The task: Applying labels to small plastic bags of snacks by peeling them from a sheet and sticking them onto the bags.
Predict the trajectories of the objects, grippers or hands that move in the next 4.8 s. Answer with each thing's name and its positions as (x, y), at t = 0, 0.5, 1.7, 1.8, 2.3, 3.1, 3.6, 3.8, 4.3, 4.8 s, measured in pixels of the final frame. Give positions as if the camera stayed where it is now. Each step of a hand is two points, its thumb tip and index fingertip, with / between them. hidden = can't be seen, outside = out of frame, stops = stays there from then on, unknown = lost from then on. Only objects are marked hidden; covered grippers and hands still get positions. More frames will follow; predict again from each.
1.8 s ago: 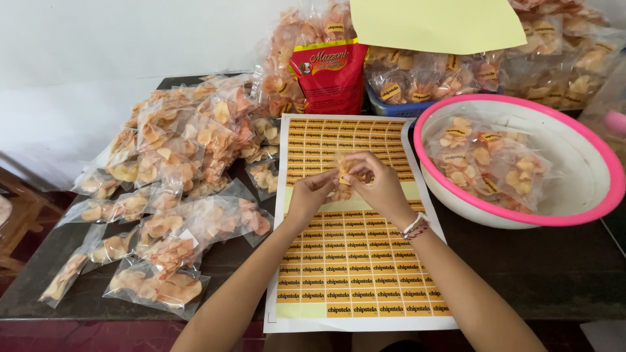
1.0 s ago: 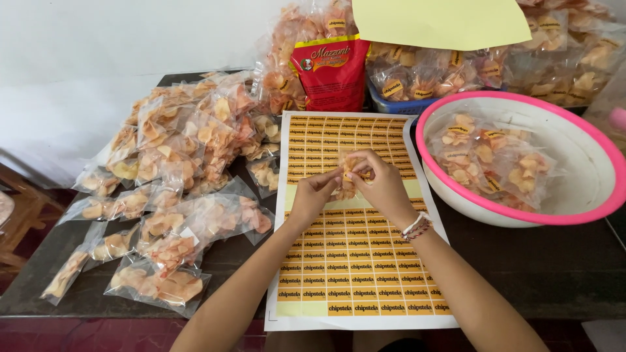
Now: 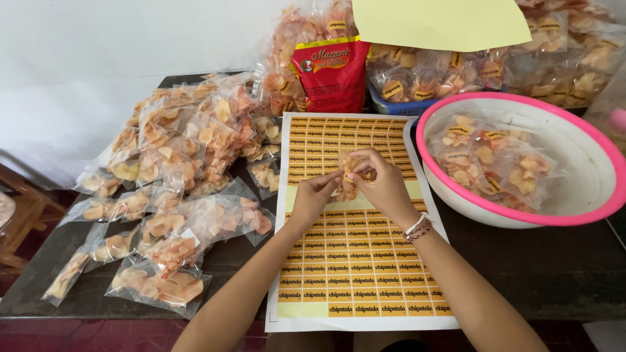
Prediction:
left hand: (342, 180)/(346, 170) (343, 180)/(344, 168) (345, 183)/(348, 171) (346, 183)/(349, 170) (329, 174)/(331, 160) (334, 175)/(338, 159) (329, 176)/(335, 163) (335, 176)/(334, 167) (334, 174)/(332, 169) (329, 170)/(331, 166)
right hand: (350, 175)/(351, 154) (350, 176)/(351, 156) (350, 173)/(366, 154) (350, 173)/(368, 153) (355, 162)/(360, 159) (355, 165)/(357, 165) (350, 168)/(358, 168) (346, 172)/(354, 171) stops

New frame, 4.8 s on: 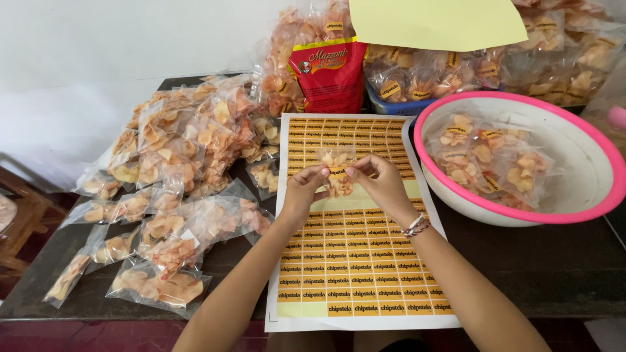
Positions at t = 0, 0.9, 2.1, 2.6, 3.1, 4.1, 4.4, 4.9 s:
small clear bag of chips with yellow label: (337, 172) (338, 170) (340, 171) (339, 174) (347, 165) (448, 85) (502, 138) (502, 138)
left hand: (327, 170)/(330, 166) (335, 176)/(331, 164) (337, 179)/(331, 164) (338, 180)/(332, 164) (308, 171)/(314, 148) (317, 177)/(329, 164) stops
right hand: (344, 169)/(349, 170) (345, 169)/(351, 168) (346, 167)/(350, 168) (349, 169)/(349, 149) (355, 168)/(362, 159) (428, 128)/(470, 116) (398, 137)/(453, 113) (396, 146)/(446, 113)

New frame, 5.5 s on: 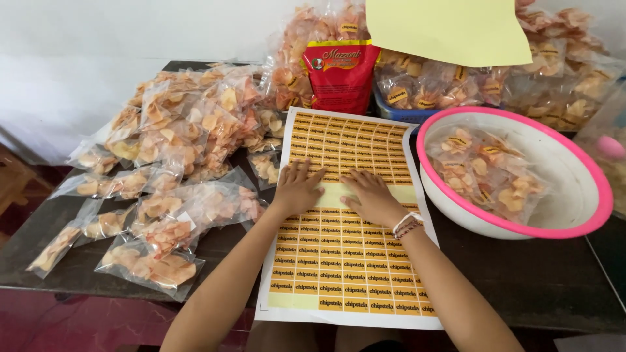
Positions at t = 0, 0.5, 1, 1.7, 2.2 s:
left hand: (325, 186)/(324, 171) (308, 186)/(319, 155) (313, 170)/(310, 174) (320, 187)/(319, 170) (317, 185)/(319, 170)
right hand: (342, 200)/(338, 177) (342, 198)/(339, 177) (342, 199)/(339, 178) (387, 199)/(373, 193) (387, 207)/(381, 203)

